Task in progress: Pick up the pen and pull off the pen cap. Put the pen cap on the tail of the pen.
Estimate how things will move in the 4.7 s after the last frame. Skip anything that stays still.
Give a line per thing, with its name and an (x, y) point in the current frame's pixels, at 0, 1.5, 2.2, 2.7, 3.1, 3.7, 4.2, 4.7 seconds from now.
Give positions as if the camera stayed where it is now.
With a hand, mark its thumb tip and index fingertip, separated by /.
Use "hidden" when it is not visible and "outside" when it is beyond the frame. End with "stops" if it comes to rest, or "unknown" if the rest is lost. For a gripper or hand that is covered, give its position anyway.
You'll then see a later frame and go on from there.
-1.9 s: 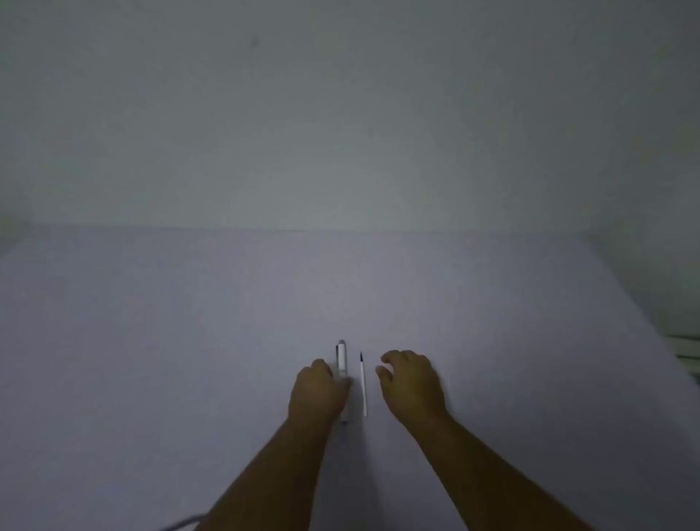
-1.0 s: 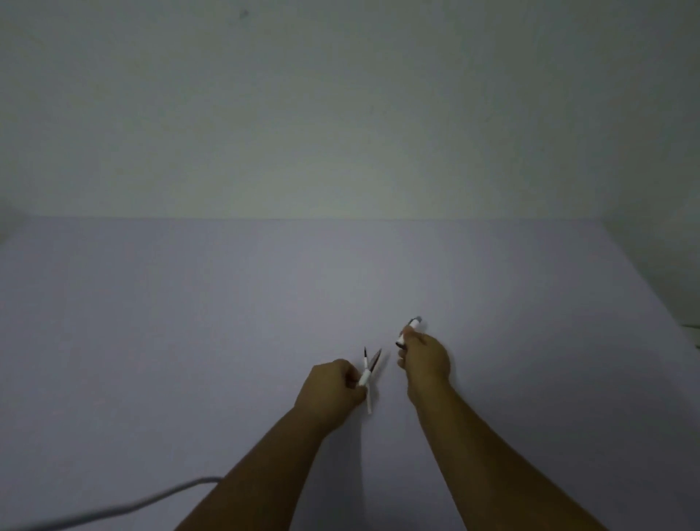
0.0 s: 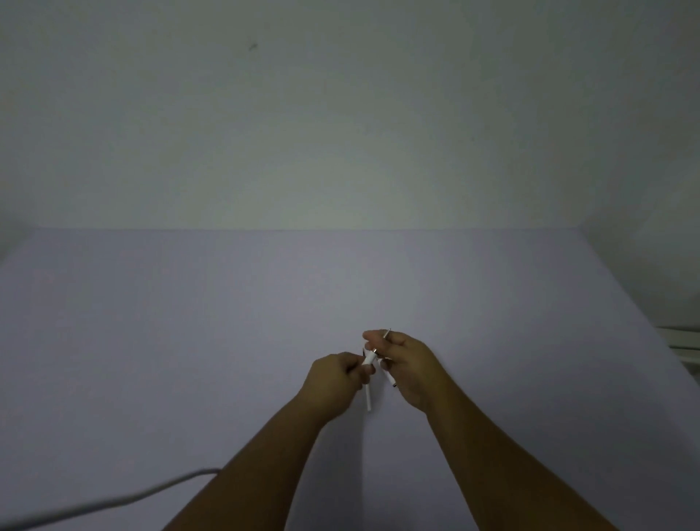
white pen barrel: (363, 367) (360, 365) (358, 368) (359, 370) (356, 376) (349, 372) (351, 379) (363, 378)
silver pen tip section: (382, 340) (376, 345) (376, 346) (387, 328) (405, 319) (400, 371) (400, 375) (402, 384)
left hand: (365, 359)/(368, 368) (364, 357)/(361, 361) (360, 361)/(359, 364) (361, 365)/(366, 350) (357, 371)/(367, 360) (349, 370)/(358, 359) (350, 378)/(360, 368) (364, 377)/(371, 364)
right hand: (370, 338)/(361, 337) (374, 332)/(371, 334) (370, 339)/(368, 336) (378, 322)/(383, 306) (400, 312)/(402, 304) (400, 374)/(404, 370) (403, 370)/(406, 371) (376, 344)/(371, 345)

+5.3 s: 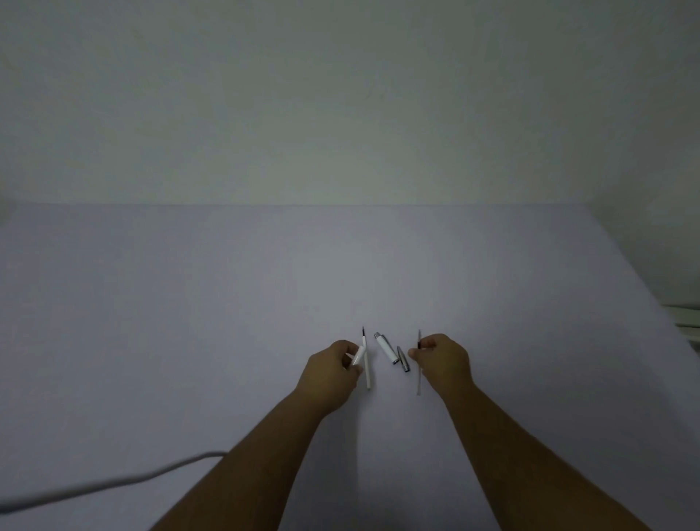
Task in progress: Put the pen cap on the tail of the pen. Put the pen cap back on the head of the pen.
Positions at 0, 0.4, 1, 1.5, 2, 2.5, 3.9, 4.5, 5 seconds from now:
white pen barrel: (355, 361) (348, 357) (337, 366) (350, 360) (356, 358) (355, 360) (361, 353) stops
silver pen tip section: (402, 359) (402, 359) (402, 359) (402, 359) (402, 359) (401, 355) (379, 320) (380, 324) (378, 327)
clear refill with dark ink and yellow band: (419, 363) (415, 366) (421, 397) stops
white refill with black tip: (366, 358) (366, 358) (366, 337) (371, 332) (367, 343) (362, 348) hidden hidden hidden
left hand: (357, 362)/(359, 351) (351, 357)/(352, 349) (341, 365)/(336, 355) (355, 359)/(353, 350) (361, 358)/(361, 346) (358, 361)/(364, 340) (367, 350)/(366, 341) stops
right hand: (409, 350)/(419, 349) (405, 341)/(414, 338) (368, 348)/(368, 345) (367, 341)/(364, 340) (381, 318)/(380, 324) (400, 353)/(413, 361) (370, 328)/(369, 322) (369, 316)/(377, 332) (371, 317)/(370, 320)

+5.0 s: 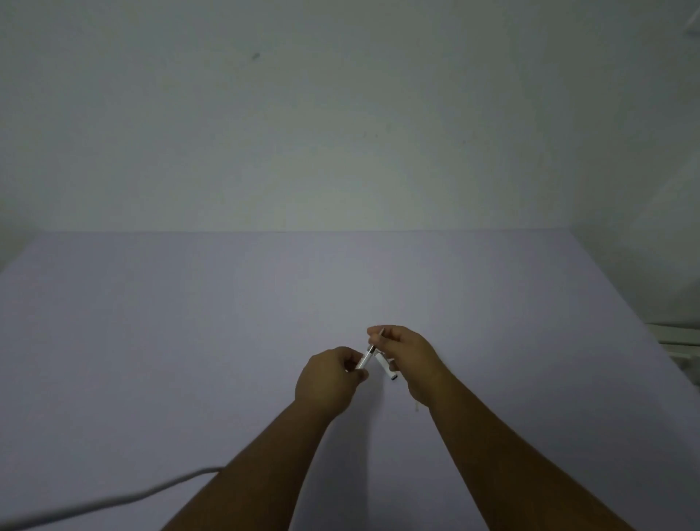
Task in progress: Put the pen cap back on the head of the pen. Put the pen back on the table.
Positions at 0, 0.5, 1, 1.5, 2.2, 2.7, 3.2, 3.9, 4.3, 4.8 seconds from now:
white pen barrel: (361, 366) (364, 364) (364, 364) (363, 364) (362, 366) (348, 367) (345, 370) (358, 369) (360, 377) (358, 391)
white pen cap with clip: (386, 367) (386, 367) (386, 367) (386, 367) (386, 367) (386, 367) (376, 333) (369, 331) (367, 342) (357, 356)
silver pen tip section: (376, 342) (379, 342) (382, 341) (379, 340) (375, 341) (358, 339) (352, 342) hidden hidden hidden
clear refill with dark ink and yellow band: (416, 404) (416, 404) (416, 404) (416, 404) (416, 404) (416, 404) (416, 404) (416, 404) (416, 404) (403, 375)
left hand: (365, 365)/(360, 355) (368, 364)/(364, 356) (370, 363)/(365, 357) (370, 363)/(362, 357) (368, 367)/(360, 361) (362, 371)/(350, 367) (356, 375)/(345, 370) (369, 369)/(358, 367) (372, 375)/(359, 373) (370, 388)/(356, 388)
right hand: (370, 333)/(369, 335) (368, 328)/(374, 346) (369, 327)/(377, 344) (370, 331)/(369, 337) (366, 334)/(369, 341) (390, 325)/(389, 329) (373, 334)/(379, 335) (371, 320)/(365, 330) (370, 330)/(364, 338) (408, 377)/(407, 372)

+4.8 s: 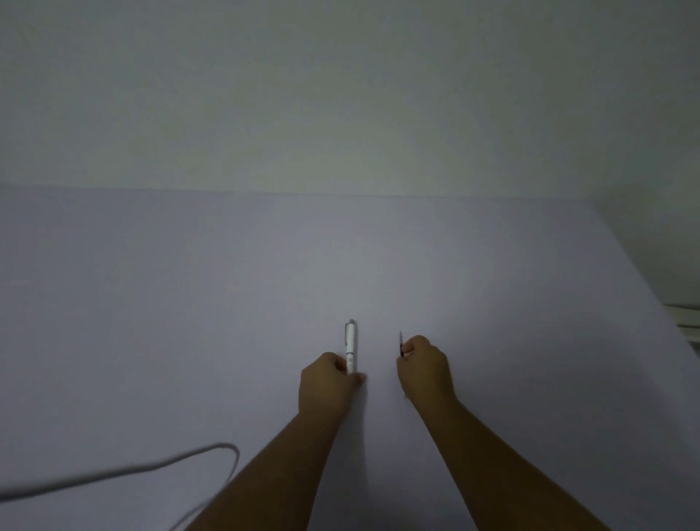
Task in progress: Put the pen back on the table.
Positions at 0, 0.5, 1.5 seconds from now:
clear refill with dark ink and yellow band: (402, 361) (378, 370) (379, 372)
right hand: (406, 358)/(405, 352) (377, 360)/(379, 355) (372, 352)/(379, 357)

